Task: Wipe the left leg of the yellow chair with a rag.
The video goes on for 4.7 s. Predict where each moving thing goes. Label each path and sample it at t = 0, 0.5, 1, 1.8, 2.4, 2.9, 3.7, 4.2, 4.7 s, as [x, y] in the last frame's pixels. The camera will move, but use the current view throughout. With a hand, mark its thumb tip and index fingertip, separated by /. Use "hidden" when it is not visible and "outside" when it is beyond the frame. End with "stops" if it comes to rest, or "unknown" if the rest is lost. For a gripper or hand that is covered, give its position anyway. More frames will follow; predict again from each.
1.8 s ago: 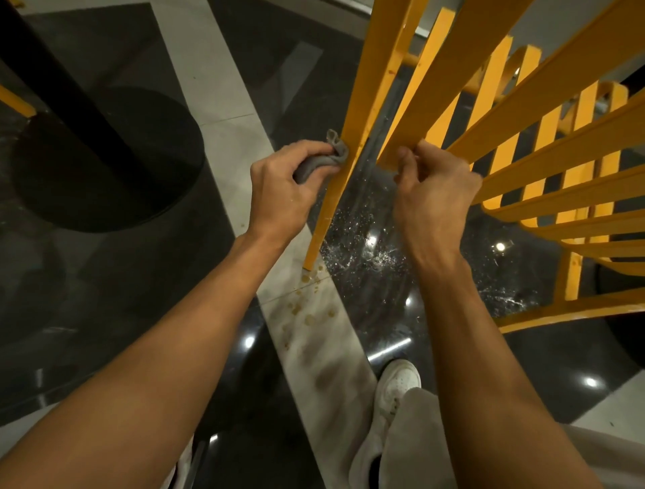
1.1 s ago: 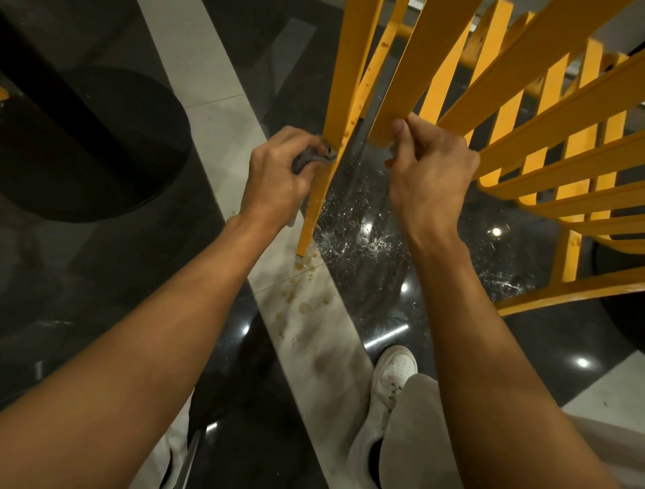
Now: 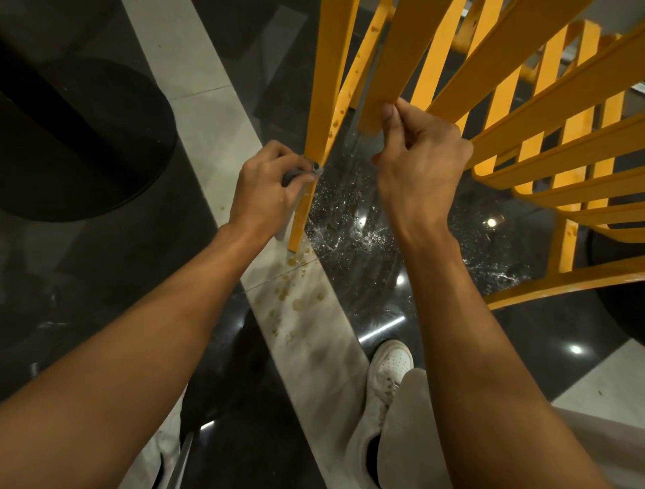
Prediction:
gray rag: [298, 181] [301, 175] [294, 183] [294, 192] [297, 210] [302, 224] [295, 244] [302, 223] [300, 227]
left hand: [315, 170]/[311, 167] [314, 158]/[310, 151] [309, 161]/[300, 163] [311, 174]/[306, 163] [312, 192]/[305, 186] [313, 202]/[306, 200] [280, 239]/[296, 224] [278, 207]/[288, 185] [277, 219]/[297, 191]
right hand: [394, 100]/[376, 110] [393, 103]/[374, 119] [394, 108]/[382, 108] [330, 179]/[340, 143] [325, 143]/[326, 130] [323, 142]/[329, 126] [304, 224]/[305, 217] [313, 215]/[314, 214] [305, 219]/[309, 222]

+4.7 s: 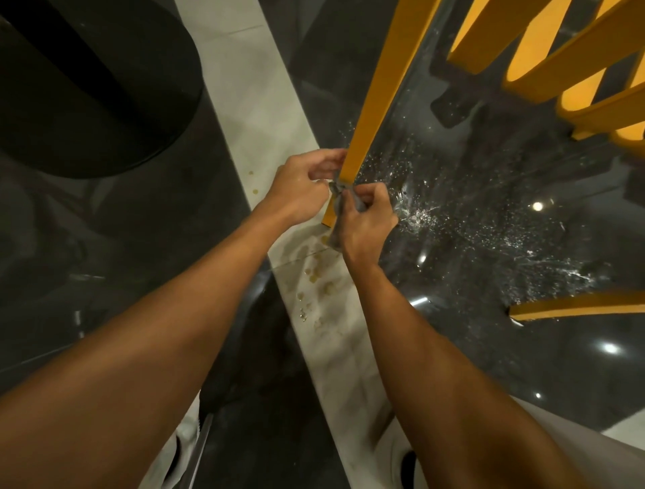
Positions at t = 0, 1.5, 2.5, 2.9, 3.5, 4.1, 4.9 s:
gray rag: [344, 202] [355, 177] [382, 132] [383, 122] [387, 125] [346, 187] [332, 212]
left hand: [318, 190]/[344, 156] [314, 188]/[343, 155] [321, 154]/[349, 122] [340, 137]/[353, 111] [336, 142]/[350, 116] [321, 179]/[337, 150] [324, 171]/[344, 147]
right hand: [351, 192]/[355, 196] [356, 166]/[362, 174] [385, 109]/[394, 118] [390, 98]/[401, 105] [392, 103]/[405, 103] [347, 183]/[353, 186] [328, 207]/[335, 212]

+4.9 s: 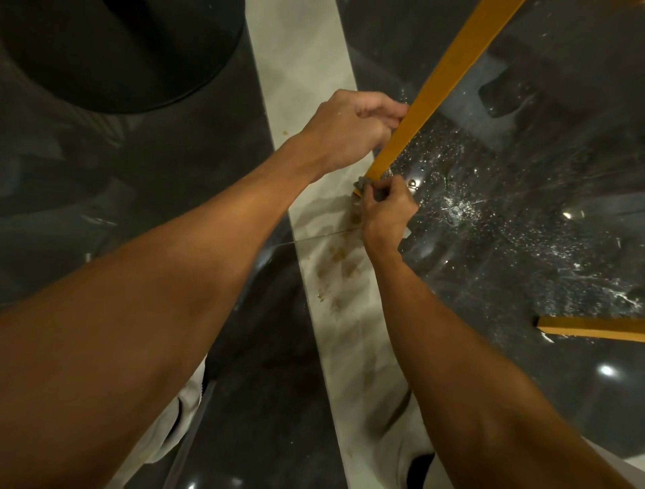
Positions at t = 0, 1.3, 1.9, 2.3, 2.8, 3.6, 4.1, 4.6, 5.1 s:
gray rag: [371, 190] [368, 199] [387, 170] [417, 138] [463, 86] [496, 37] [502, 85] outside outside
yellow slatted chair: [469, 45] [469, 45] [469, 45] [469, 45] [469, 45] [469, 45] [469, 45] [469, 45] outside
left hand: [380, 137]/[408, 112] [376, 145]/[405, 112] [372, 143]/[409, 108] [386, 103]/[435, 63] [403, 80]/[454, 28] [435, 51]/outside outside outside outside
right hand: [367, 183]/[374, 190] [359, 192]/[370, 200] [379, 157]/[396, 173] [413, 123]/[429, 128] [471, 53]/[485, 73] outside/[534, 14] outside outside outside

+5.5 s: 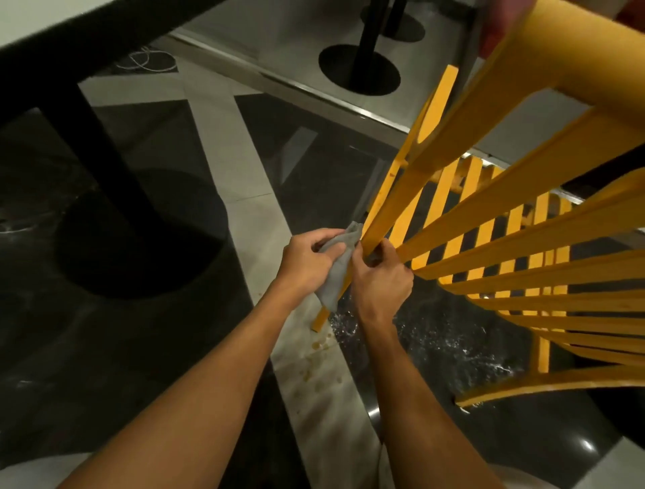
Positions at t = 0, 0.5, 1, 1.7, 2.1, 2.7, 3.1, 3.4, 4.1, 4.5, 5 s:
gray rag: [338, 265] [346, 306] [349, 320] [368, 312] [375, 309] [374, 309] [377, 306] [378, 299] [377, 289] stops
yellow slatted chair: [484, 237] [483, 244] [493, 263] [498, 268] [498, 268] [498, 270] [494, 265] [495, 264] [493, 260] [491, 254] [493, 255]
left hand: [342, 240]/[345, 229] [353, 281]/[355, 273] [356, 303]/[355, 294] [368, 306]/[380, 300] [370, 302]/[380, 297] [372, 305]/[377, 291] [374, 303]/[381, 292] [375, 297]/[381, 285] [376, 290]/[379, 275] [371, 287]/[380, 277] [375, 284]/[383, 275]
right hand: [361, 240]/[366, 253] [381, 288]/[385, 303] [393, 315]/[402, 319] [386, 325]/[389, 322] [382, 330]/[385, 334] [382, 323]/[385, 330] [384, 313]/[385, 335] [383, 313]/[387, 338] [389, 338]/[384, 335] [382, 341]/[377, 334] [379, 313]/[381, 330]

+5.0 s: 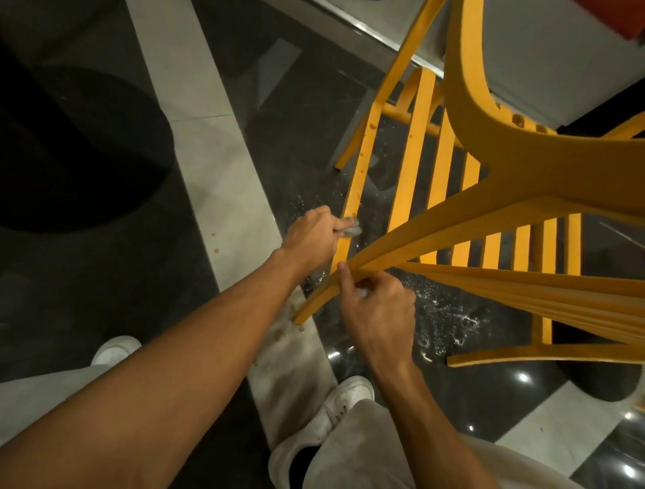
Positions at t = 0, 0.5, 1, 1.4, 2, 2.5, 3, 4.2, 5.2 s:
gray rag: [349, 230] [354, 250] [360, 250] [364, 256] [367, 244] [378, 262] [384, 258] [387, 253] [385, 228]
yellow slatted chair: [479, 202] [494, 222] [501, 244] [501, 244] [505, 251] [513, 269] [517, 278] [513, 278] [510, 276]
left hand: [343, 226]/[355, 215] [353, 242]/[359, 232] [348, 246]/[361, 235] [354, 255]/[364, 249] [361, 243]/[367, 235] [371, 263]/[381, 255] [380, 258]/[387, 247] [386, 256]/[390, 247] [377, 227]/[387, 218]
right hand: [343, 258]/[344, 279] [357, 285]/[359, 313] [357, 307]/[359, 321] [371, 302]/[368, 336] [323, 307]/[333, 287] [346, 330]/[374, 306] [345, 320]/[389, 289] [367, 312]/[392, 282] [364, 310]/[393, 280]

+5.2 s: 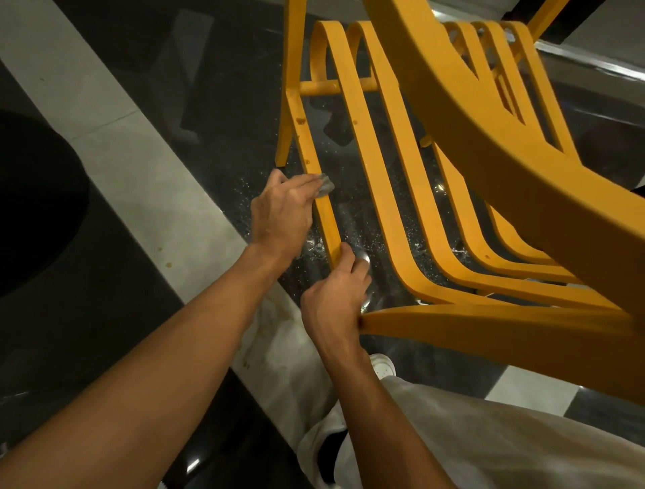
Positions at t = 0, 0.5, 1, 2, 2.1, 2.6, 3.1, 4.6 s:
gray rag: [321, 187] [318, 177] [318, 174] [322, 182] [320, 180] [313, 152] [309, 131] [309, 131]
left hand: [311, 188]/[321, 174] [298, 192]/[317, 166] [307, 181]/[320, 161] [321, 183]/[328, 169] [316, 182]/[324, 170] [312, 156]/[312, 150] [311, 134]/[312, 127] [313, 130]/[313, 118]
right hand: [323, 283]/[347, 241] [322, 284]/[346, 240] [333, 241]/[343, 230] [326, 234]/[330, 225] [325, 233]/[329, 224] [331, 227]/[334, 218] stops

